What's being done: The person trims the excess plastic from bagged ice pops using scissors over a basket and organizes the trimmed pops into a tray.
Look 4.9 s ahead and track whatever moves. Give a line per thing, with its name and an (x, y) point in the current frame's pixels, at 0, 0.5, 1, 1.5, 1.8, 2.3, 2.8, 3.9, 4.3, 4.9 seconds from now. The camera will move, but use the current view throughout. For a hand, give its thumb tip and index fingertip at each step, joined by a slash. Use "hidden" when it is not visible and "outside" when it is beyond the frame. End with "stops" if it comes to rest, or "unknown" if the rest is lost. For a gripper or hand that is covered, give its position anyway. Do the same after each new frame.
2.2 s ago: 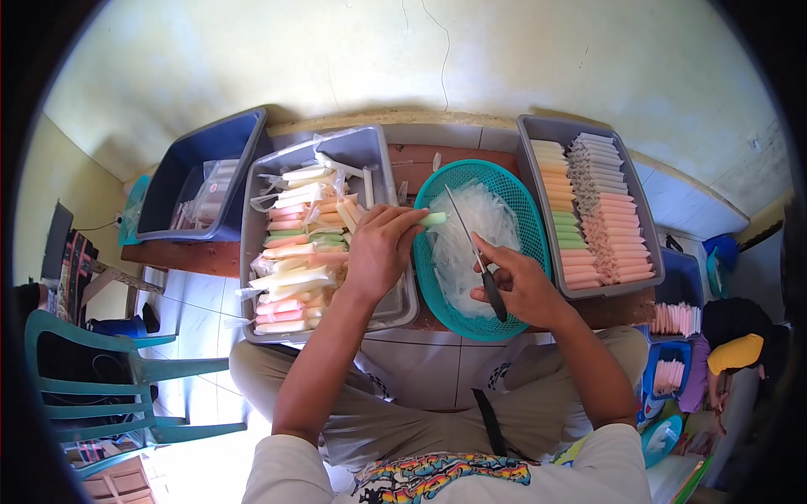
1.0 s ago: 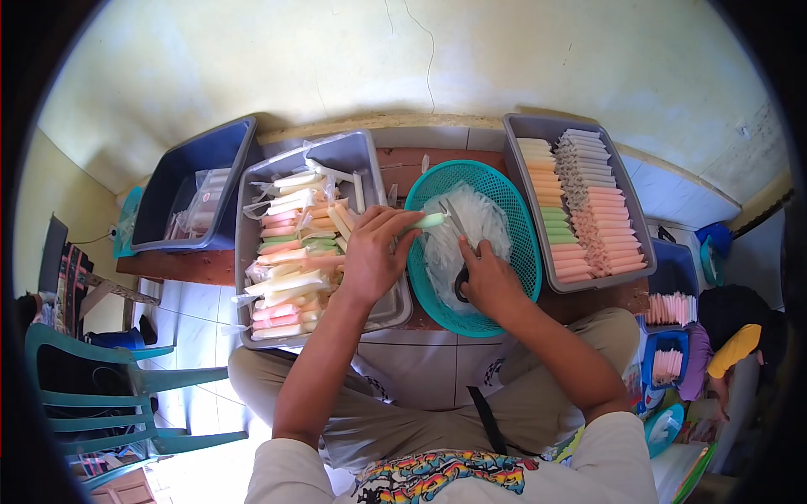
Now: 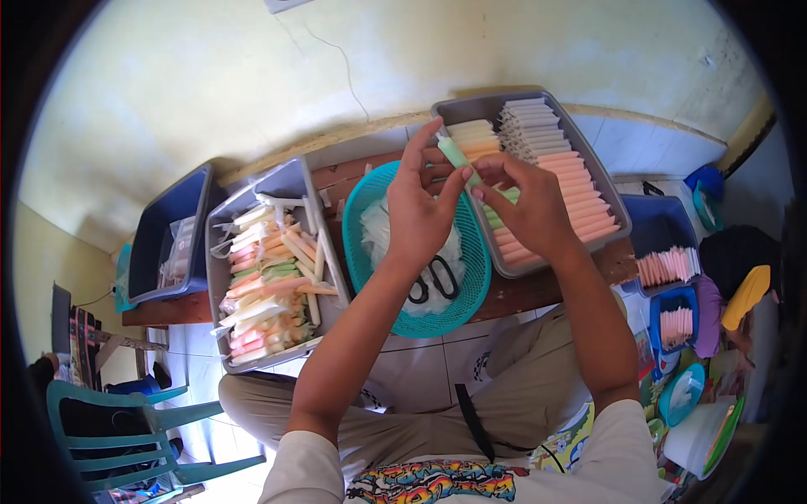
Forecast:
green ice pop: (462, 164) (507, 175) (505, 192) (503, 194) (503, 193) (505, 192) (494, 193) stops
left hand: (468, 173)/(435, 121) (485, 177)/(484, 164) (488, 203)/(490, 207) (486, 212)/(486, 215) (485, 214)/(485, 217) (490, 208)/(498, 206) (458, 199)/(464, 183) (235, 264)/(236, 257) (237, 269)/(240, 263) (245, 272)/(246, 270)
right hand: (474, 193)/(477, 167) (527, 182)/(526, 171) (526, 198)/(518, 198) (525, 207)/(515, 207) (525, 209)/(513, 209) (531, 204)/(515, 197) (502, 198)/(494, 169) (256, 264)/(241, 242) (250, 257)/(243, 247) (265, 261)/(263, 256)

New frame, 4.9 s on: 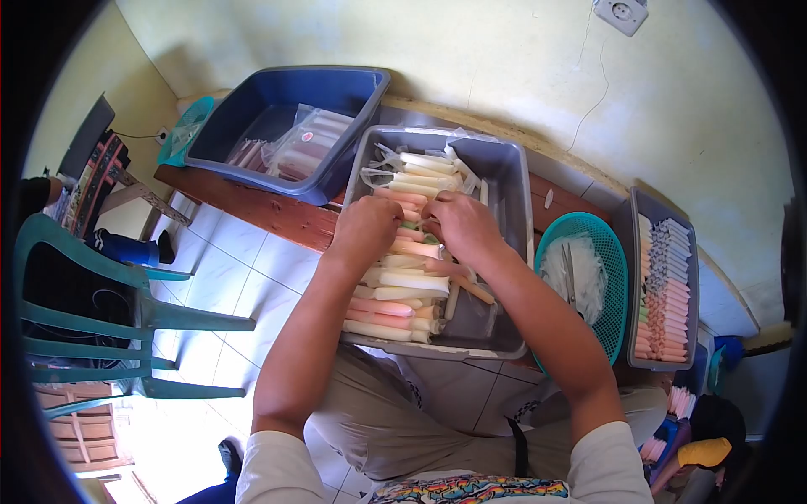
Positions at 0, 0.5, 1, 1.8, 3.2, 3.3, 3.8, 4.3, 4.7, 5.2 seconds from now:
black-handled scissors: (571, 292) (571, 292) (571, 292) (571, 292) (571, 292) (571, 292) (569, 300) (563, 294) (576, 299) (581, 313)
green ice pop: hidden (415, 221) (406, 209) (462, 222) (562, 273) (559, 271) (550, 261) (550, 262) (542, 251) (546, 254)
left hand: (396, 221)/(396, 218) (404, 223)/(403, 214) (408, 216)/(409, 201) (460, 233)/(474, 210) (554, 282)/(571, 265) (552, 280)/(570, 263) (546, 271)/(560, 254) (544, 273)/(559, 257) (537, 261)/(550, 243) (540, 261)/(555, 245)
right hand: (430, 225)/(430, 217) (429, 218)/(430, 215) (438, 207)/(442, 204) (517, 230)/(522, 223) (614, 287)/(615, 275) (613, 285)/(615, 273) (571, 322)/(588, 289) (553, 333)/(577, 289) (569, 339)/(589, 287) (571, 362)/(588, 293)

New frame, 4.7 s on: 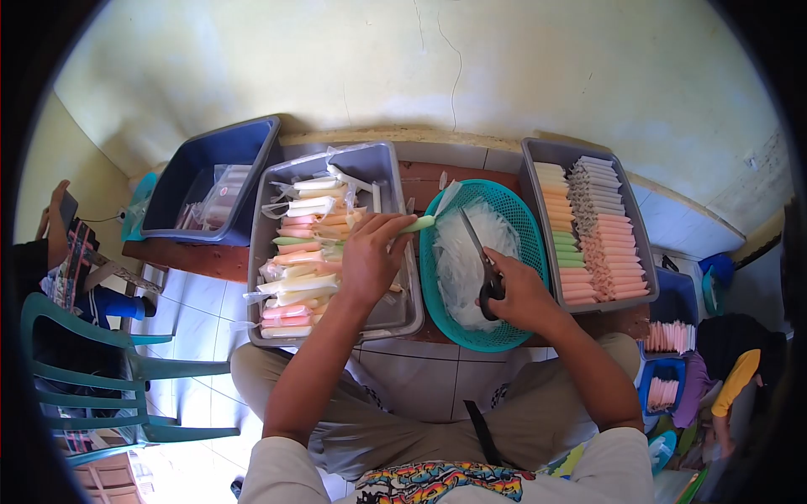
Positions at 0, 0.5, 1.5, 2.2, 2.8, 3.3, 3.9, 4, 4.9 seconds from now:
green ice pop: (409, 227) (414, 228) (421, 235) (420, 234) (423, 232) (424, 235) (432, 237) (438, 240) (583, 218)
left hand: (409, 237)/(413, 217) (412, 237)/(419, 217) (419, 244)/(428, 224) (416, 242)/(425, 227) (421, 242)/(428, 222) (424, 246)/(433, 220) (431, 248)/(437, 219) (437, 249)/(442, 219) (574, 217)/(566, 197)
right hand: (481, 304)/(489, 248) (472, 324)/(474, 252) (466, 318)/(469, 252) (467, 318)/(467, 256) (466, 299)/(485, 242) (466, 303)/(484, 252) (473, 306)/(481, 257) (477, 305)/(483, 259) (593, 235)/(596, 222)

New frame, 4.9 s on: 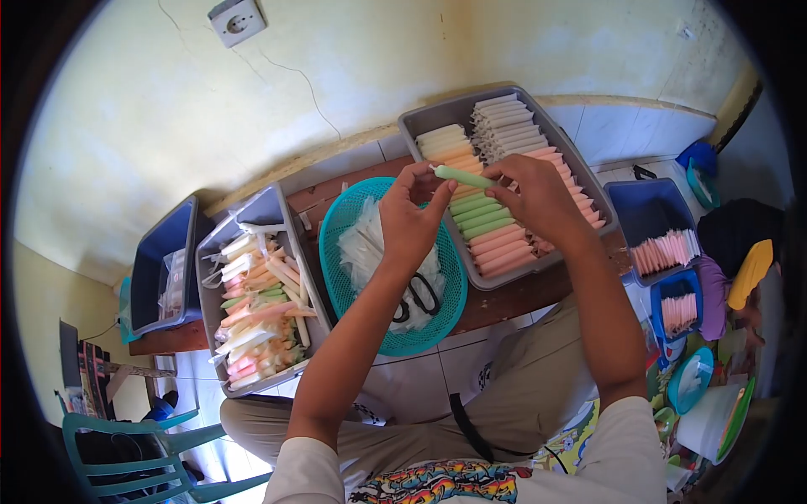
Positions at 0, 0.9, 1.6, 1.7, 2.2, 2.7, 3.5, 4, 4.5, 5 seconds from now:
green ice pop: (464, 178) (479, 199) stops
left hand: (452, 181)/(437, 163) (472, 215)/(465, 214) (473, 219)/(466, 221) (470, 221)/(465, 216) (459, 218)/(474, 217) (458, 220)/(477, 214) (467, 208)/(481, 200) (412, 222)/(414, 205) (305, 269)/(300, 252) (217, 290)/(215, 281)
right hand: (489, 190)/(488, 174) (496, 196)/(495, 197) (500, 203)/(498, 203) (502, 203)/(500, 203) (514, 213)/(511, 210) (507, 216)/(502, 207) (509, 203)/(495, 187) (446, 217)/(437, 176) (332, 276)/(316, 240) (235, 292)/(222, 271)

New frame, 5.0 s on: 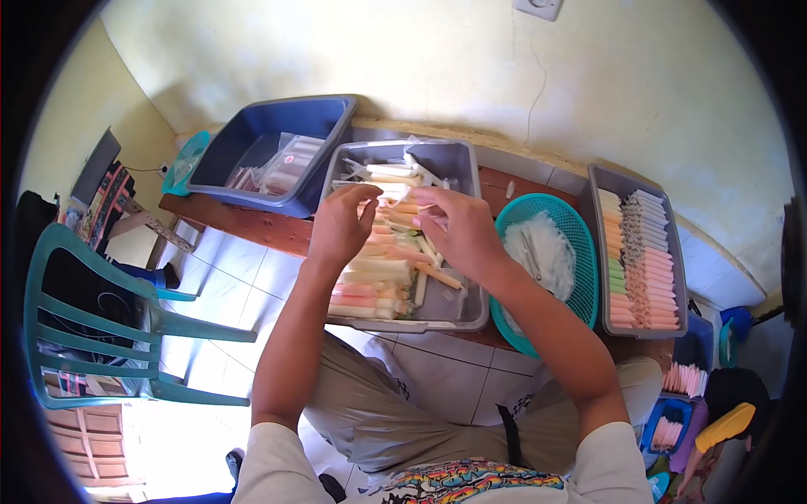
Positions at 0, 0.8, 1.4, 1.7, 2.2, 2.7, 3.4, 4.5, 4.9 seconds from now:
green ice pop: hidden hidden (374, 224) (375, 225) (373, 221) (373, 204) (418, 207) (520, 249) (514, 248)
left hand: (373, 202)/(375, 191) (357, 213)/(358, 214) (356, 218)/(360, 219) (355, 217)/(361, 218) (363, 220)/(362, 215) (374, 213)/(371, 202) (414, 218)/(425, 197) (503, 258)/(521, 241) (499, 259)/(511, 240)
right hand: (417, 218)/(415, 188) (392, 221)/(386, 212) (401, 226)/(392, 218) (397, 234)/(392, 220) (394, 224)/(396, 215) (392, 198)/(396, 195) (452, 204)/(457, 198) (571, 257)/(572, 250) (569, 254)/(570, 246)

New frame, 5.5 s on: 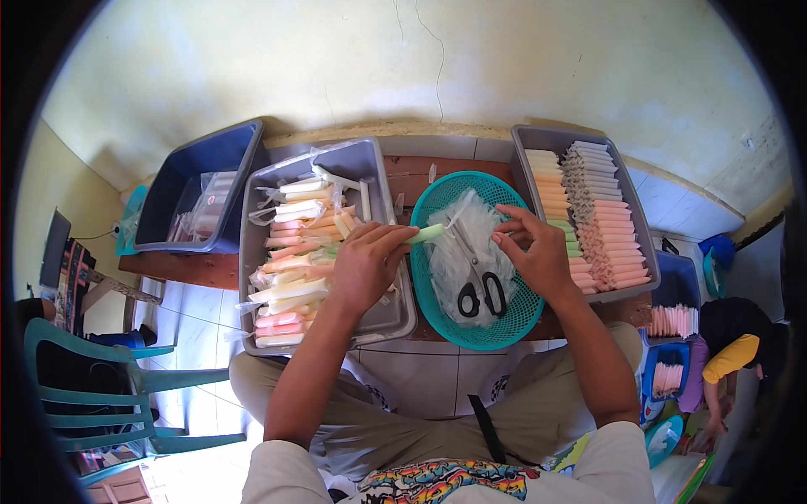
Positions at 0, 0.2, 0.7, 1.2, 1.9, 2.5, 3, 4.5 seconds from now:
green ice pop: (419, 236) (416, 234) (416, 233) (409, 230) (401, 226) (408, 229) stops
left hand: (408, 250)/(414, 228) (408, 248)/(412, 229) (408, 247)/(412, 228) (402, 242)/(409, 221) (392, 236)/(399, 218) (398, 240)/(404, 223) stops
right hand: (496, 238)/(498, 209) (484, 261)/(486, 232) (468, 299)/(478, 255) (481, 299)/(487, 248) (457, 322)/(463, 249) (454, 315)/(464, 244) (454, 319)/(466, 248) (467, 295)/(476, 247)

